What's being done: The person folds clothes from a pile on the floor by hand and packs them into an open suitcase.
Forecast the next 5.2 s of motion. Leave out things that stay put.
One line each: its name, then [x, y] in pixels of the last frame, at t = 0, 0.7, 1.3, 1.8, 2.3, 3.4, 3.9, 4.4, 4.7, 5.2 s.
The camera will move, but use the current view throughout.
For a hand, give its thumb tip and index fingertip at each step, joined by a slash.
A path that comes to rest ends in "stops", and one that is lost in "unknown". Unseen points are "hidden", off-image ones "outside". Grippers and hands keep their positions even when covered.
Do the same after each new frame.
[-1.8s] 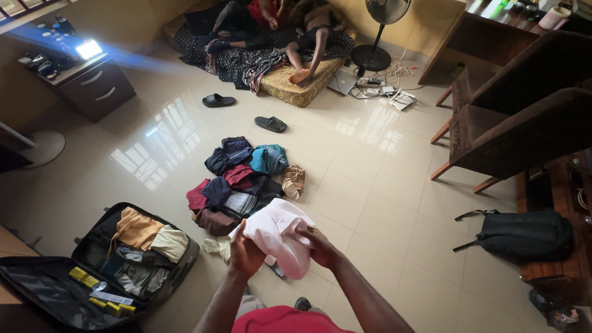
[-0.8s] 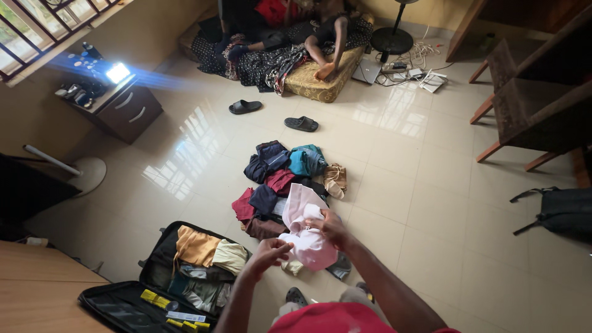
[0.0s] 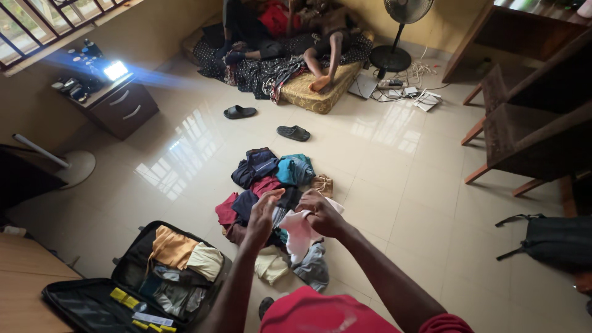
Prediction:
light pink shirt: [301, 229] [308, 238] [304, 209] [308, 227] [318, 233] [307, 252] [307, 235] [315, 218] [303, 224] [302, 228]
left hand: [281, 202]/[282, 191] [303, 218]/[307, 208] [288, 207]/[287, 201] [301, 226]/[296, 215] [318, 234]/[307, 214] [302, 244]/[292, 213] [304, 251]/[306, 228] [281, 222]/[283, 210] [272, 208]/[269, 202] [276, 214]/[275, 213]
right hand: [312, 217]/[298, 213] [317, 215]/[313, 214] [328, 200]/[334, 186] [314, 207]/[311, 211] [304, 223]/[303, 223] [308, 242]/[312, 240] [328, 217]/[324, 211] [346, 198]/[358, 201] [346, 209]/[347, 210] [336, 194]/[336, 193]

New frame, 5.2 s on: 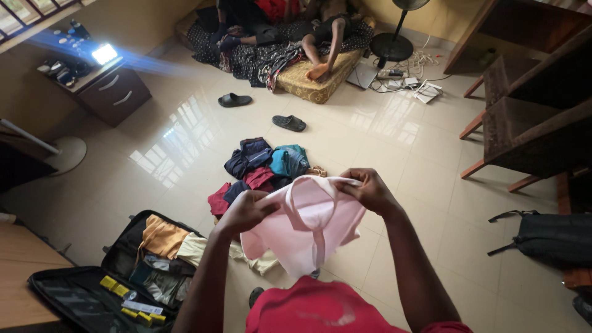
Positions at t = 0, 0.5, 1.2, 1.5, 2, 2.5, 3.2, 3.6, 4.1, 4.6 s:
light pink shirt: [303, 222] [301, 202] [325, 210] [324, 218] [305, 215] [293, 200] [288, 196] [287, 193] [307, 198] [283, 195]
left hand: [277, 208]/[275, 206] [283, 174]/[290, 173] [309, 204]/[309, 165] [289, 189]/[282, 161] [300, 207]/[288, 167] [288, 190]/[283, 167] [251, 174]/[252, 167] [262, 174]/[261, 177] [311, 202]/[302, 172] [278, 190]/[272, 170]
right hand: [338, 188]/[337, 187] [332, 167]/[330, 167] [335, 202]/[321, 169] [337, 201]/[315, 174] [327, 202]/[305, 175] [311, 198]/[308, 184] [324, 191]/[329, 185] [326, 184]/[323, 185] [348, 167]/[302, 178] [323, 197]/[320, 167]

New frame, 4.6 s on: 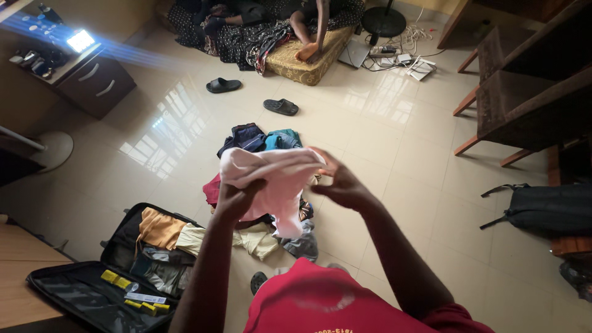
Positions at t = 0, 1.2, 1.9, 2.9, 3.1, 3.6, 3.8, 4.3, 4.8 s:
light pink shirt: [273, 183] [291, 197] [297, 194] [313, 205] [304, 200] [301, 193] [305, 188] [298, 183] [302, 198]
left hand: [267, 178]/[261, 157] [262, 180]/[280, 183] [283, 188]/[283, 174] [294, 194]/[294, 176] [281, 181]/[280, 167] [282, 201]/[288, 178] [293, 212]/[288, 186] [279, 193]/[280, 183] [281, 202]/[279, 183]
right hand: [312, 184]/[309, 153] [307, 188]/[303, 178] [315, 191]/[317, 186] [344, 178]/[323, 176] [354, 173]/[317, 181] [322, 185]/[319, 179] [325, 180]/[321, 173] [321, 194]/[321, 178] [326, 195]/[325, 188]

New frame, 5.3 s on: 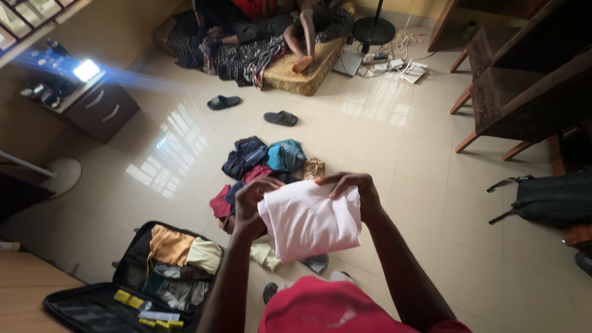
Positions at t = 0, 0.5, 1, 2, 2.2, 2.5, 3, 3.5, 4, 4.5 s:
light pink shirt: [311, 220] [320, 213] [320, 218] [322, 218] [326, 215] [343, 198] [324, 200] [308, 228] [310, 222] [305, 209]
left hand: [284, 203]/[279, 190] [280, 202]/[296, 193] [300, 220]/[303, 200] [302, 211]/[309, 205] [298, 204]/[310, 203] [314, 212]/[317, 210] [314, 214]/[318, 209] [293, 217]/[298, 210] [289, 214]/[291, 204] [288, 213]/[287, 200]
right hand: [337, 197]/[335, 198] [352, 182]/[344, 193] [347, 178]/[338, 163] [348, 221]/[335, 202] [344, 225]/[337, 207] [357, 205]/[358, 184] [336, 203]/[337, 193] [327, 213]/[328, 202] [329, 207]/[325, 207] [341, 191]/[342, 161]

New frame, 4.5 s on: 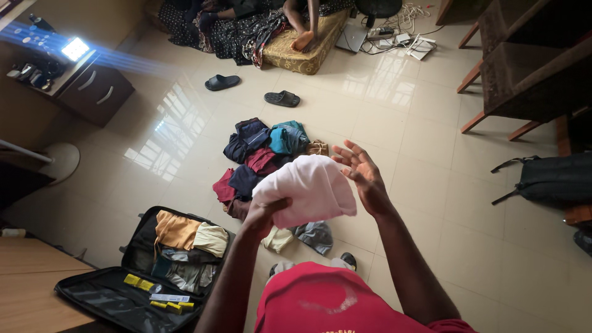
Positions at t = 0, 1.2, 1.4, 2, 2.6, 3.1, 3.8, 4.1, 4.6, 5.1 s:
light pink shirt: [307, 191] [304, 192] [307, 194] [302, 196] [306, 197] [310, 193] [320, 202] [289, 217] [264, 244] [232, 264]
left hand: [290, 197]/[289, 184] [295, 199]/[287, 178] [297, 203]/[290, 179] [291, 194]/[284, 176] [298, 207]/[292, 187] [304, 203]/[292, 185] [312, 223]/[300, 200] [285, 237]/[271, 220] [267, 267]/[254, 247] [236, 283]/[228, 267]
right hand: [344, 173]/[344, 142] [314, 206]/[314, 177] [312, 203]/[312, 182] [311, 196]/[312, 183] [317, 194]/[320, 179] [320, 207]/[320, 184] [335, 219]/[332, 188] [308, 233]/[301, 201] [282, 259]/[272, 226] [252, 277]/[238, 250]

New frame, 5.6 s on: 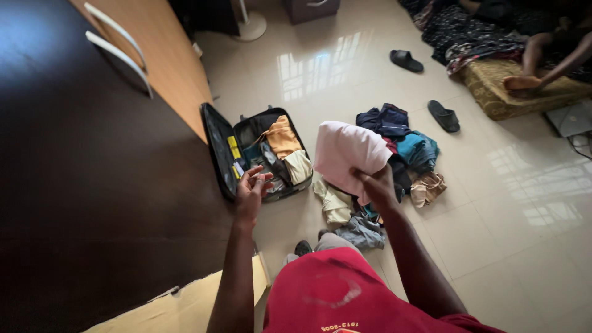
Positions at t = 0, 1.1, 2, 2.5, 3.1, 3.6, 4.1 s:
light pink shirt: [350, 157] [284, 93] [227, 77] [240, 73] [259, 33] [256, 35] [239, 74]
left hand: [263, 176]/[263, 169] [279, 109]/[281, 118] [231, 83]/[219, 83] [237, 75]/[230, 71] [254, 37]/[236, 27] [253, 36]/[239, 33] [237, 82]/[226, 70]
right hand: [352, 173]/[358, 156] [296, 95]/[299, 93] [252, 91]/[258, 63] [249, 69]/[249, 62] [264, 32]/[265, 33] [266, 32]/[264, 31] [248, 74]/[251, 70]

